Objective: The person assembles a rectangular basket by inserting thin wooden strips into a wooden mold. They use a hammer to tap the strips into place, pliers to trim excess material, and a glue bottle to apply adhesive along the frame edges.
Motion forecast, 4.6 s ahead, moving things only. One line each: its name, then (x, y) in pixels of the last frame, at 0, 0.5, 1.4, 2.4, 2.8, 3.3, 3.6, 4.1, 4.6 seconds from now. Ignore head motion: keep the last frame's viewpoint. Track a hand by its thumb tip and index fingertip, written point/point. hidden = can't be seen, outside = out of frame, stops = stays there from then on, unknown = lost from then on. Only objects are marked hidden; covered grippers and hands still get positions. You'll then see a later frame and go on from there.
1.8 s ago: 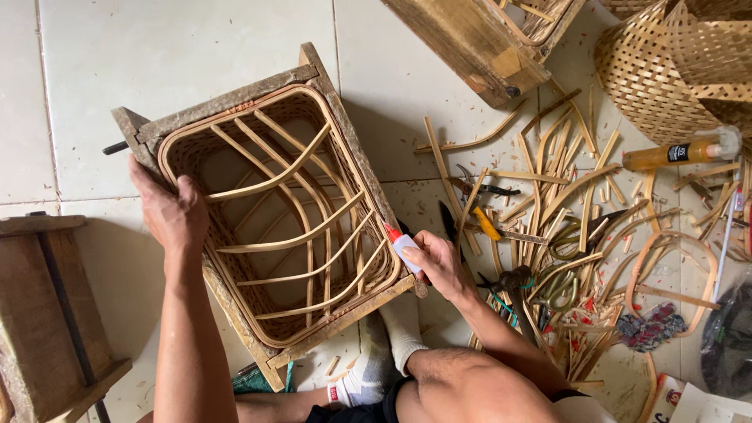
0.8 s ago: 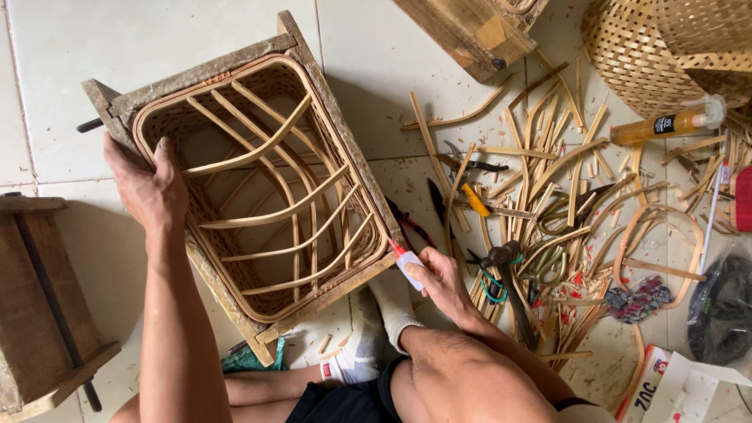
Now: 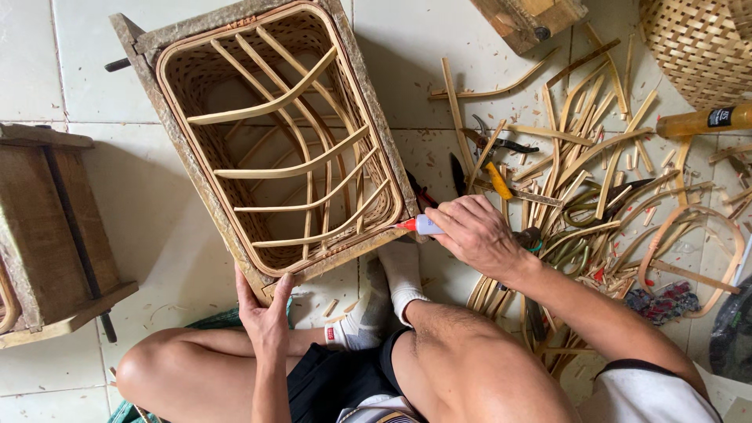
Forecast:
small white glue bottle with red nozzle: (425, 224) (410, 232) (386, 238) (344, 249) (331, 255) (309, 223) (261, 210) (242, 207) (222, 170)
wooden mold holding a basket braced with thin pale strips: (276, 139) (280, 144) (288, 142) (300, 136) (300, 135) (304, 129) (307, 128) stops
left hand: (288, 278)/(244, 253) (290, 274)/(247, 250) (296, 272)/(248, 246) (296, 269)/(250, 243) (289, 271)/(254, 244) (278, 264)/(256, 240) stops
right hand: (437, 236)/(429, 209) (422, 244)/(415, 218) (398, 250)/(388, 224) (363, 257)/(346, 234) (347, 265)/(331, 240) (323, 213)/(305, 204) (267, 192)/(247, 192) (243, 193)/(227, 191) (217, 156)/(200, 154)

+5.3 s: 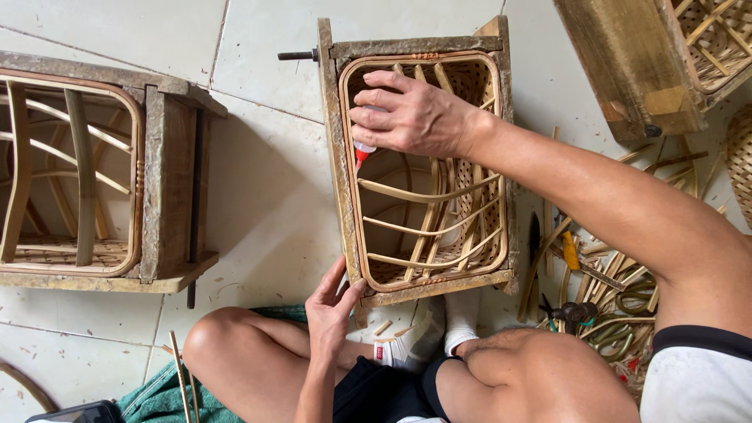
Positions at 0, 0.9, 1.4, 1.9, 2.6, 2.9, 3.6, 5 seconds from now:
small white glue bottle with red nozzle: (364, 146) (355, 102) (352, 65) (411, 58) (418, 74) (430, 77) (486, 73) (492, 142)
wooden mold holding a basket braced with thin pale strips: (421, 172) (418, 180) (416, 185) (410, 187) (408, 189) (401, 189) (384, 193) (371, 190)
left hand: (360, 284)/(344, 256) (358, 290)/(344, 260) (358, 293)/(345, 263) (353, 293)/(340, 265) (351, 293)/(337, 267) (343, 296)/(330, 269) (330, 298)/(319, 275) (330, 298)/(312, 278)
right hand: (367, 130)/(355, 126) (356, 81)/(351, 80) (354, 44)/(349, 39) (417, 59)/(416, 38) (425, 80)/(429, 61) (440, 83)/(445, 63) (489, 79)/(498, 60) (501, 139)/(487, 152)

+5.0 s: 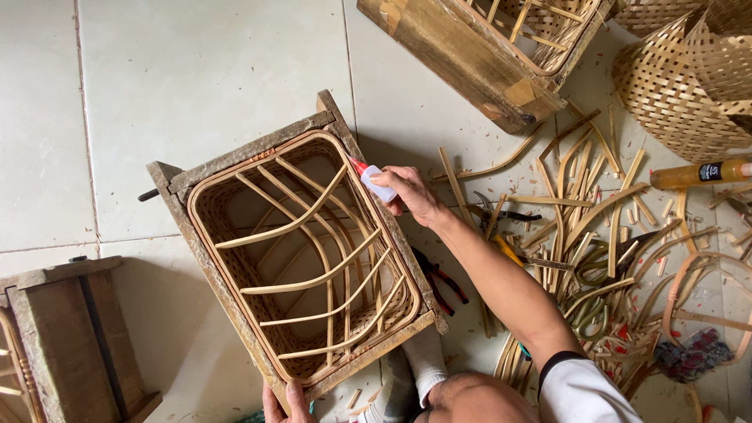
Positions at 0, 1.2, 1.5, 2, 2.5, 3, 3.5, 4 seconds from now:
small white glue bottle with red nozzle: (375, 181) (414, 264) (425, 287) (456, 320) (444, 313) (429, 322) (413, 329) (398, 337)
wooden mold holding a basket braced with thin pale strips: (300, 256) (293, 246) (290, 245) (290, 240) (293, 239) (299, 240) stops
left hand: (290, 381)/(269, 367) (287, 377)/(269, 363) (287, 375)/(269, 359) (299, 372)/(269, 354) (306, 372)/(269, 351) (311, 369)/(270, 348) (317, 372)/(272, 343) (319, 368)/(273, 340)
right hand: (378, 178)/(378, 189) (415, 265)/(414, 271) (425, 288)/(427, 295) (451, 337)/(455, 311) (455, 321)/(443, 298) (443, 329)/(432, 309) (427, 335)/(414, 315) (413, 344)/(397, 324)

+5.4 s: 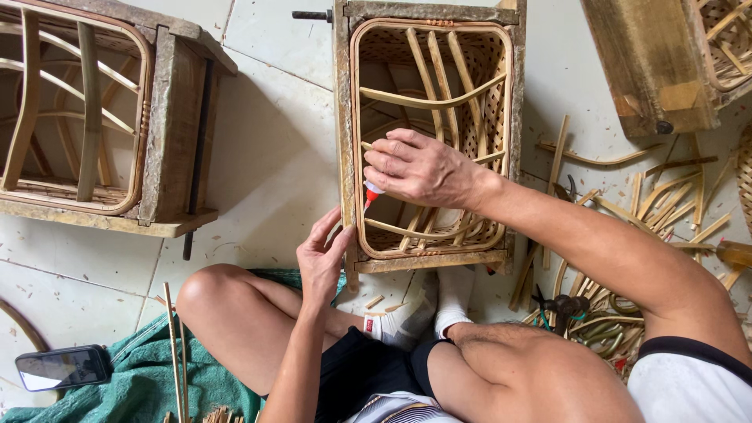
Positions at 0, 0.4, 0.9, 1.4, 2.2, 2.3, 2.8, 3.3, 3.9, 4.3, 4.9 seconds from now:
small white glue bottle with red nozzle: (375, 187) (376, 146) (373, 111) (371, 74) (372, 10) outside (433, 37) (454, 40) (489, 48) (523, 53) (604, 143)
wooden mold holding a basket braced with thin pale strips: (429, 139) (431, 139) (433, 142) (431, 150) (430, 156) (431, 157) (424, 162) (421, 165) (407, 170) (401, 168) (390, 162)
left hand: (349, 231)/(342, 207) (350, 230)/(343, 207) (351, 230)/(344, 207) (352, 234)/(344, 209) (353, 238)/(344, 212) (352, 239)/(344, 213) (347, 241)/(339, 215) (346, 243)/(338, 217) (336, 247)/(326, 222) (329, 245)/(319, 221) (135, 213)/(107, 212)
right hand: (381, 178)/(368, 166) (381, 141)/(369, 128) (378, 93)/(365, 87) (381, 54)/(366, 47) outside outside (443, 46)/(446, 19) (463, 48)/(467, 23) (502, 55)/(506, 35) (532, 64)/(541, 42) (589, 127)/(611, 123)

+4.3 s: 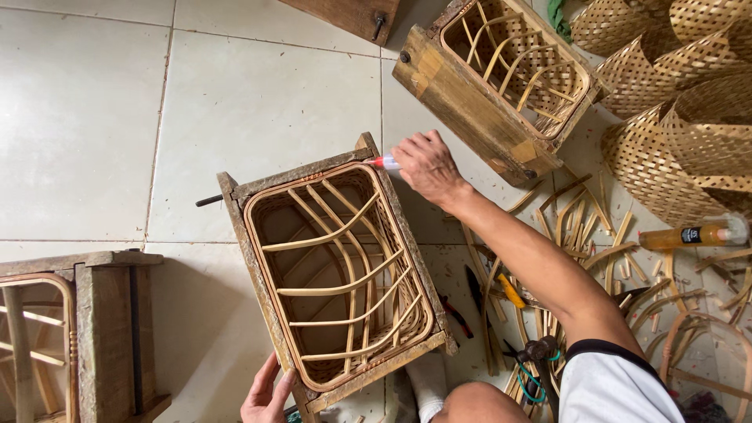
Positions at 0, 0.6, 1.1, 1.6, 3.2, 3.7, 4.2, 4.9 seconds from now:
small white glue bottle with red nozzle: (389, 162) (490, 196) stops
wooden mold holding a basket braced with thin pale strips: (336, 276) (325, 275) (347, 264) (360, 275) hidden hidden (39, 311) (34, 345)
wooden mold holding a basket braced with wide dark strips: (61, 347) (61, 347) outside outside outside stops
tape-patched wooden mold holding a woven basket: (499, 82) (499, 82) (499, 82) (499, 82) (499, 82) (501, 105) (488, 97) (410, 151)
left hand: (292, 375)/(277, 354) outside outside outside unknown
right hand: (400, 166)/(397, 151) (473, 189)/(487, 180) (458, 302)/(459, 293) (440, 344)/(452, 303) (184, 332)/(176, 288) (411, 68)/(451, 41) (389, 96)/(417, 98) (346, 233)/(373, 232)

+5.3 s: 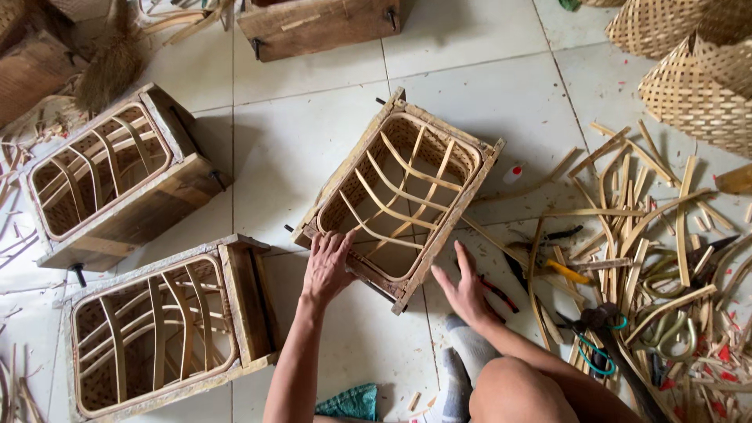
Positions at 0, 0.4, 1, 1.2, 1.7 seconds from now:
tape-patched wooden mold holding a woven basket: (397, 197) (380, 206) (389, 236) (389, 232) (388, 242)
left hand: (365, 277)/(352, 227) (395, 295)/(360, 254) (422, 323)/(405, 300) (399, 330)/(395, 305) (397, 347)/(401, 325)
right hand: (429, 269)/(448, 244) (423, 244)/(443, 220) (480, 275)/(485, 258) (516, 367)/(527, 342) (528, 373)/(537, 343)

